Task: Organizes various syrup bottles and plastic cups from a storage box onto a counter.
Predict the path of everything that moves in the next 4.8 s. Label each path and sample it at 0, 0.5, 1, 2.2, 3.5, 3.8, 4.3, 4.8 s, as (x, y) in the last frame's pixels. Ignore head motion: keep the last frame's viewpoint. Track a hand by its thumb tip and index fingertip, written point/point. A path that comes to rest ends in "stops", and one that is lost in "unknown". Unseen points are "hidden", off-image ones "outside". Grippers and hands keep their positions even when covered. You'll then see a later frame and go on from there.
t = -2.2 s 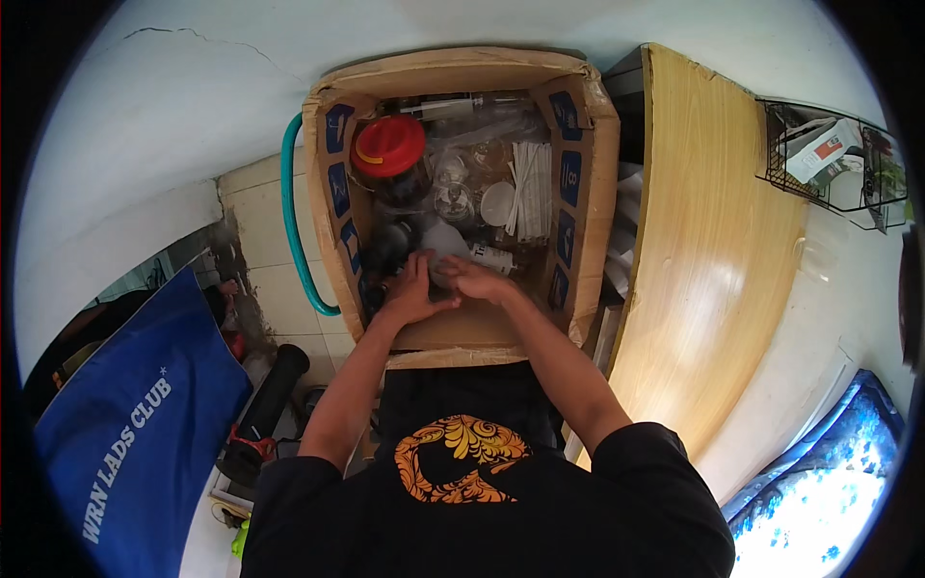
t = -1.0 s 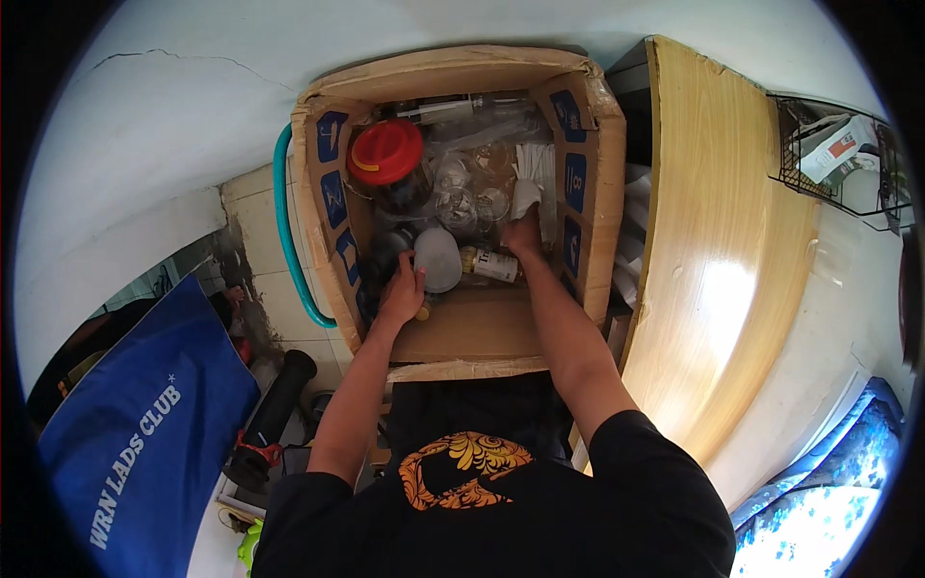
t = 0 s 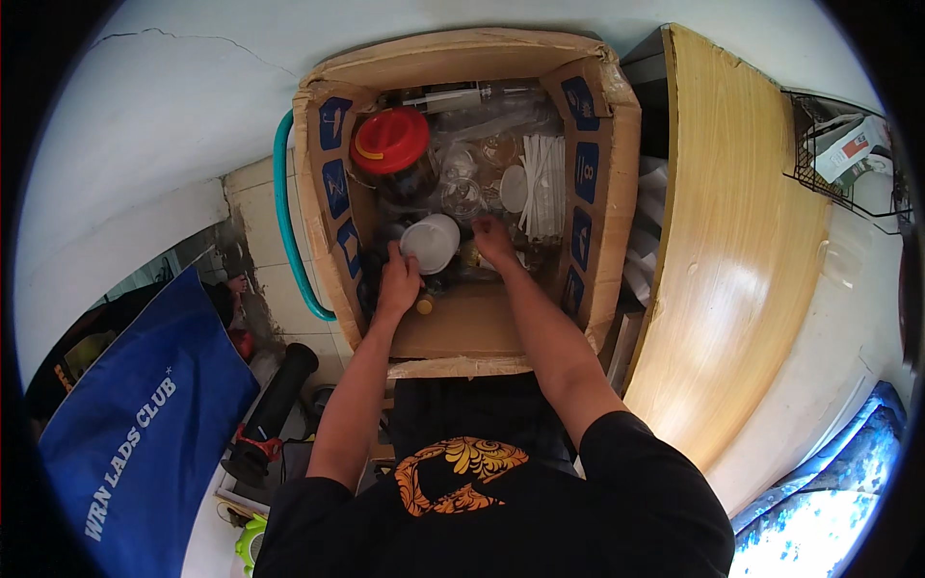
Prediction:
clear jar with red lid: (395, 153) (395, 153) (395, 153) (485, 212) (496, 286) (526, 272) (637, 301) (766, 270)
stack of clear plastic cups: (431, 243) (475, 248) (475, 236) stops
left hand: (410, 254)/(406, 247) (454, 285)/(453, 274) (446, 299)/(430, 278) (430, 271)/(419, 256) (459, 208)/(491, 225) (452, 172)/(498, 186) (546, 169)/(574, 184) (653, 297)/(696, 190)
right hand: (472, 218)/(476, 221) (503, 220)/(504, 226) (463, 196)/(478, 185) (506, 228)/(519, 211) (567, 247)/(592, 188) (640, 261)/(656, 182) (565, 372)/(673, 253) (684, 305)/(766, 255)

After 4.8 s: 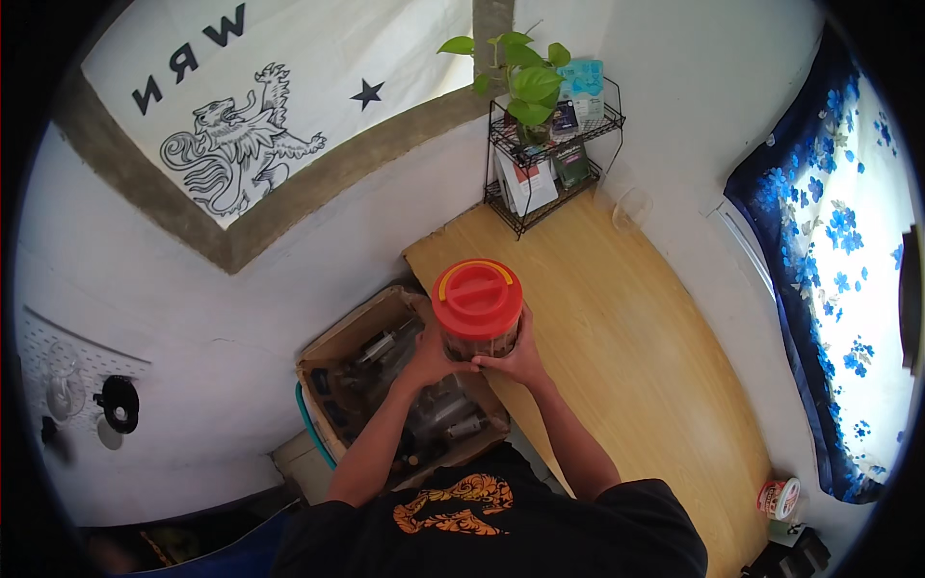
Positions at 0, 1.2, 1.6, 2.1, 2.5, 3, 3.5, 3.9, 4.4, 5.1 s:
clear jar with red lid: (478, 311) (473, 217) stops
stack of clear plastic cups: (445, 412) (445, 412) (445, 412) (445, 412) (445, 412) (445, 412) (445, 412) (445, 412) (452, 414) (423, 419)
left hand: (478, 371)/(458, 311) (466, 272)/(442, 242) (465, 269)/(440, 239) (444, 307)/(427, 287) (408, 464)/(403, 453) (410, 466)/(393, 462) (416, 458)/(401, 456) (424, 440)/(412, 441) (430, 429)/(424, 431) (379, 425)/(388, 429)
right hand: (474, 360)/(517, 294) (484, 278)/(506, 250) (484, 276)/(505, 248) (489, 273)/(501, 257) (484, 277)/(491, 280) (436, 427)/(440, 420) (463, 438)/(470, 428) (468, 414)/(485, 394) (475, 409)/(483, 397) (451, 387)/(452, 395)

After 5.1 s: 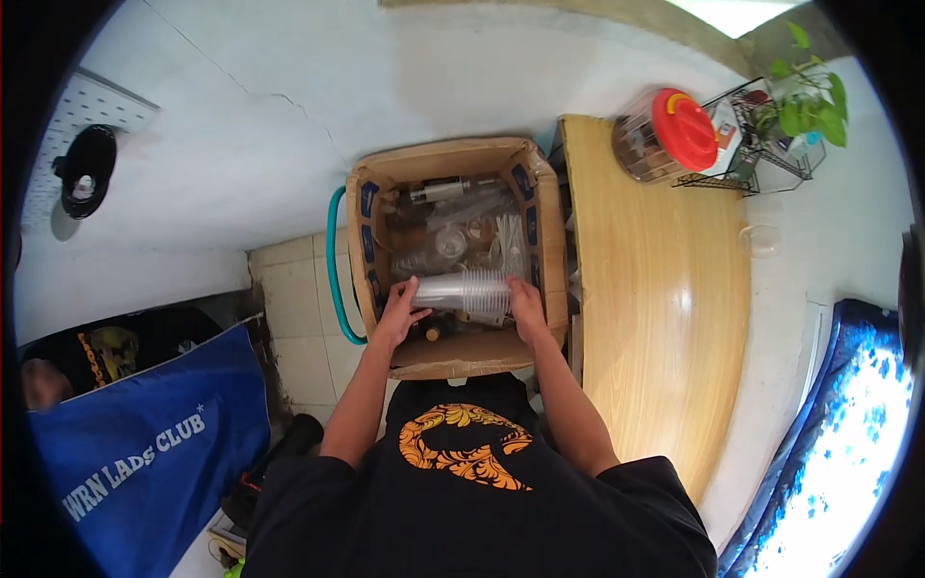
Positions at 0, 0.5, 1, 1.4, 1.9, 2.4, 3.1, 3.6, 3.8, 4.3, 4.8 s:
stack of clear plastic cups: (462, 293) (464, 298) (454, 264) (445, 241) (430, 232) stops
pale yellow vanilla syrup bottle: (477, 315) (477, 315) (477, 315) (477, 315) (477, 315) (471, 318) (471, 315) (531, 305) (555, 322) (586, 392) (599, 342)
left hand: (411, 278)/(412, 284) (408, 276)/(419, 278) (428, 294)/(422, 286) (390, 304)/(385, 293) (387, 309)/(383, 303) (389, 309)/(386, 305) (398, 303)/(391, 295) (488, 348)/(491, 311) (505, 354)/(515, 326) (488, 368)/(553, 403) (521, 345)/(546, 342)
right hand: (511, 276)/(502, 282) (513, 298)/(505, 298) (500, 277)/(496, 274) (461, 242)/(463, 238) (480, 285)/(481, 281) (477, 318)/(477, 311) (466, 333)/(472, 318) (513, 320)/(497, 302) (535, 316)/(520, 287) (588, 340)/(554, 286) (586, 304)/(590, 272)

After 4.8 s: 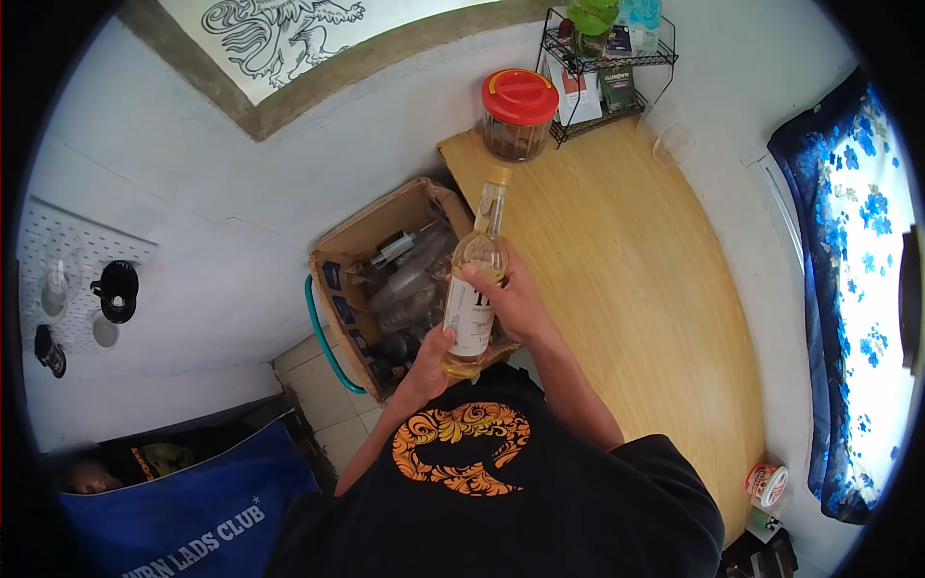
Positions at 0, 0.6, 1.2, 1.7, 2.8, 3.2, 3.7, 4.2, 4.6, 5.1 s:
pale yellow vanilla syrup bottle: (473, 289) (489, 311) (513, 425) (497, 510) outside hidden outside outside stops
left hand: (440, 326)/(481, 324) (449, 328)/(509, 359) (468, 381)/(496, 400) (495, 453)/(504, 466) outside (659, 573)/(656, 566) (652, 566)/(649, 558) stops
right hand: (467, 269)/(470, 246) (506, 259)/(484, 254) (577, 405)/(557, 413) (490, 560)/(499, 563) outside unknown

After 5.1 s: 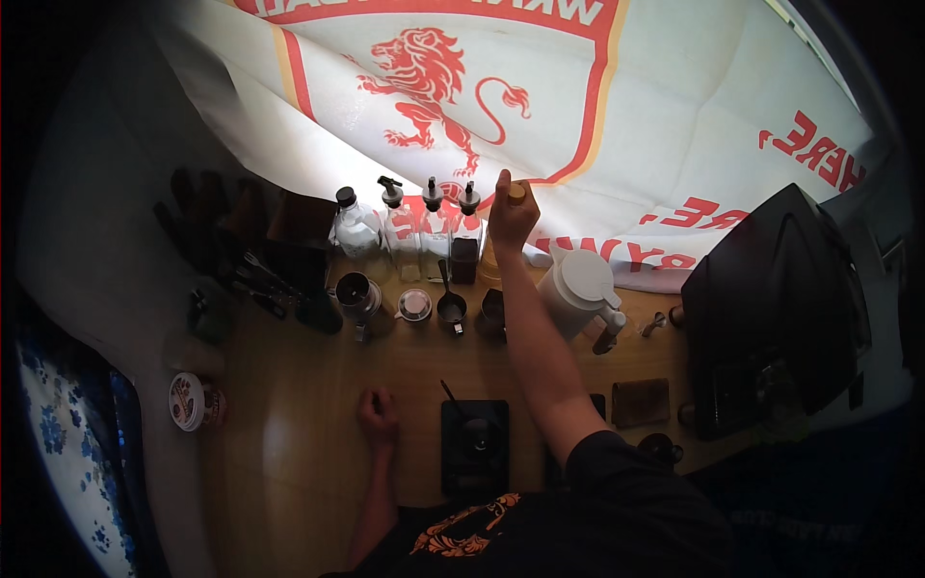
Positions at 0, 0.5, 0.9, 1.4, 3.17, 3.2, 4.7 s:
pale yellow vanilla syrup bottle: (493, 251) (494, 256) (512, 267) (512, 267) hidden hidden hidden
left hand: (382, 390)/(384, 401) (383, 386)/(385, 397) (390, 370)/(390, 381) (387, 415)/(391, 420) outside outside outside
right hand: (503, 172)/(504, 196) (510, 180)/(501, 201) (516, 180)/(529, 178) (418, 547)/(422, 537) outside outside outside

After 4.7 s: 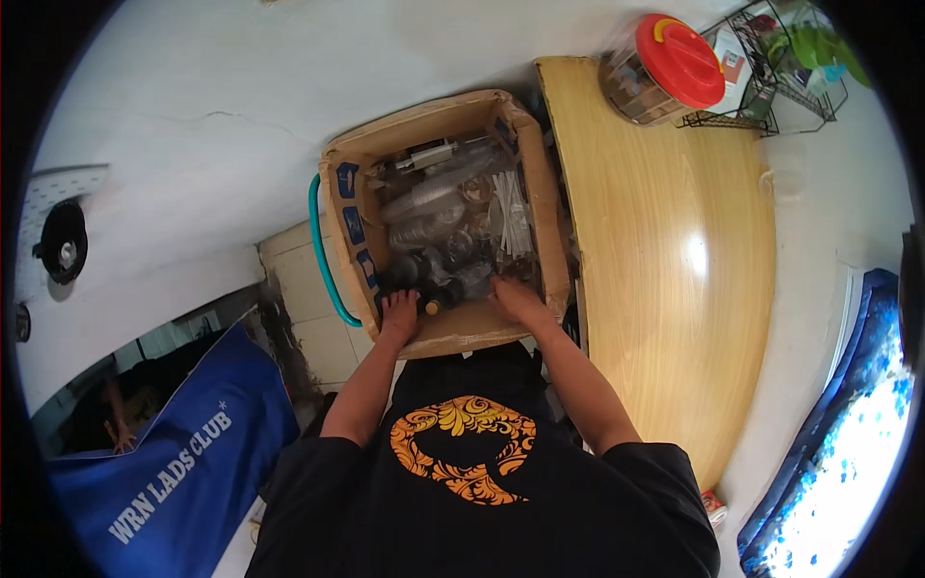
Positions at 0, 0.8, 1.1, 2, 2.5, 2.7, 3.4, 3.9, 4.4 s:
dark syrup bottle with gold cap: (447, 295) (450, 291) (443, 292) (449, 352) (464, 369) (465, 391) (487, 373) (529, 370) (508, 352)
left hand: (414, 317)/(409, 293) (444, 312)/(435, 290) (456, 313)/(445, 289) (428, 293)/(468, 325) (418, 331)/(478, 320) (423, 357)/(483, 342) (425, 381)/(480, 352) (475, 443)/(510, 375) (453, 314)/(492, 333)
right hand: (490, 297)/(495, 289) (480, 298)/(482, 283) (438, 295)/(440, 279) (421, 412)/(459, 412) (450, 454)/(490, 471) (436, 482)/(484, 489) (668, 412)/(632, 415) (727, 247)/(692, 292) (558, 375)/(576, 382)

